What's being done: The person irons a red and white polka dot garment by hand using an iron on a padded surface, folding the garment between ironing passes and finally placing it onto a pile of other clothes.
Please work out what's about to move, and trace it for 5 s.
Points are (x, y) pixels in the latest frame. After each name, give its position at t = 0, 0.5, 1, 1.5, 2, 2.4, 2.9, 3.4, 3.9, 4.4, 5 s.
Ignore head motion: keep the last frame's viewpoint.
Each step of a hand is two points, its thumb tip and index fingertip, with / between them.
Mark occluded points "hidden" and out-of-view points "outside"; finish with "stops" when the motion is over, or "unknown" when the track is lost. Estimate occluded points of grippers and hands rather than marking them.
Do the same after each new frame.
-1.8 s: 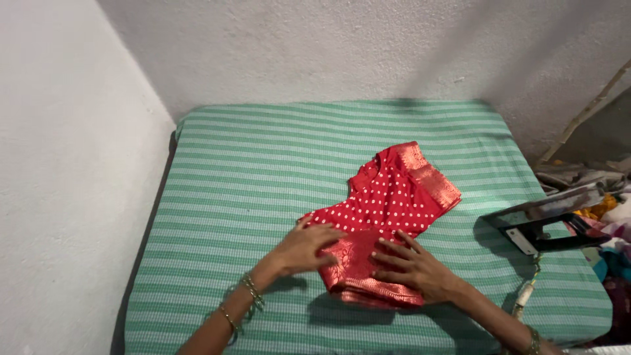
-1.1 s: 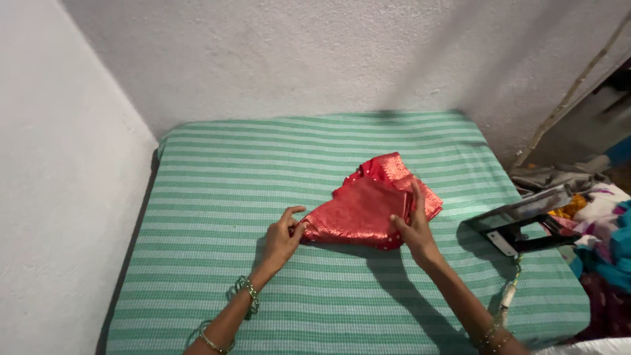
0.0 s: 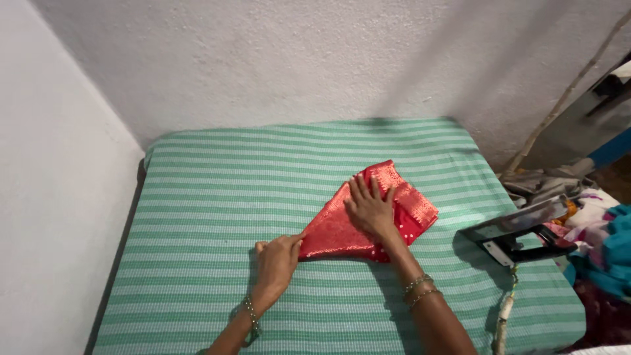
left hand: (300, 243)/(304, 236) (318, 265)/(308, 233) (297, 258)/(309, 239) stops
right hand: (346, 202)/(352, 180) (333, 208)/(337, 185) (349, 203)/(353, 180) (371, 187)/(376, 167) (397, 173)/(400, 160) (393, 172)/(397, 173) (388, 169)/(394, 171) (386, 163)/(396, 166) (383, 167)/(391, 159) (323, 238)/(322, 213) (374, 247)/(375, 207)

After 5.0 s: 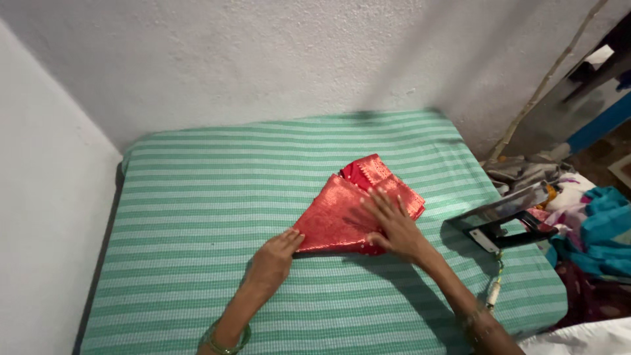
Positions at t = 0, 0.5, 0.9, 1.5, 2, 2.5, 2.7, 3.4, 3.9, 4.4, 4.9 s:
red polka dot garment: (360, 210) (359, 207) (369, 236) (363, 237) (361, 240) (364, 246) (367, 246) (368, 246) (367, 244) (354, 236) (352, 237)
black and silver clothes iron: (503, 218) (503, 218) (503, 218) (500, 223) (470, 211) (341, 239) (338, 244) (345, 235) (355, 238) (373, 247) (381, 251)
left hand: (286, 255)/(300, 235) (283, 247)/(298, 230) (281, 253)/(298, 234) (285, 239)/(277, 217) (284, 246)/(282, 223) (285, 256)/(283, 237) (284, 254)/(281, 242) (282, 250)/(283, 244) (280, 248)/(286, 242) (282, 247)/(283, 244) (324, 252)/(327, 233)
right hand: (364, 239)/(363, 199) (370, 252)/(355, 222) (372, 293)/(372, 249) (523, 228)/(531, 226) (487, 211)/(498, 209) (338, 238)/(343, 215) (322, 241)/(329, 220) (323, 223)/(337, 209) (336, 230)/(350, 213) (362, 252)/(374, 236) (375, 257)/(381, 243)

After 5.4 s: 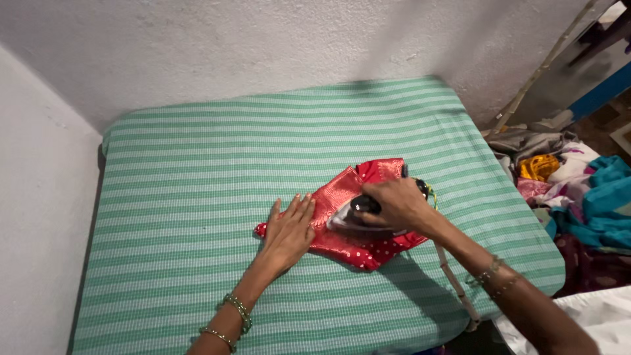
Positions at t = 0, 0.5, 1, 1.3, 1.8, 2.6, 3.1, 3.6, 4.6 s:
red polka dot garment: (347, 213) (351, 221) (353, 215) (358, 211) (361, 207) (359, 205) (360, 204) (375, 197) (544, 258)
black and silver clothes iron: (373, 213) (372, 202) (393, 186) (424, 173) (465, 149) (510, 191) (531, 193) stops
left hand: (311, 227)/(311, 199) (327, 233)/(306, 195) (330, 233)/(306, 194) (328, 232)/(305, 192) (326, 233)/(307, 188) (291, 215)/(272, 199) (277, 201)/(265, 181) (304, 190)/(296, 165) (351, 215)/(355, 209)
right hand: (358, 217)/(373, 200) (350, 199)/(371, 180) (370, 164)/(392, 157) (407, 153)/(425, 146) (470, 125)/(487, 133) (530, 198)/(530, 200) (500, 219)/(549, 207) (329, 239)/(338, 195) (578, 299)/(593, 267)

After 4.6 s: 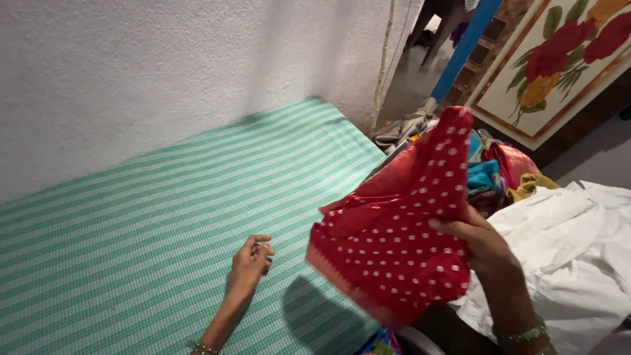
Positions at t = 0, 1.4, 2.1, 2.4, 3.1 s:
red polka dot garment: (404, 227) (592, 75) (497, 168) stops
left hand: (266, 245)/(269, 239) (268, 257)/(269, 254) (267, 261)/(268, 259) (268, 262)/(269, 260) (271, 264)/(271, 262)
right hand: (439, 250)/(435, 221) (582, 132)/(600, 107) (510, 184)/(532, 168) (506, 191)/(512, 193) (498, 217)/(530, 200)

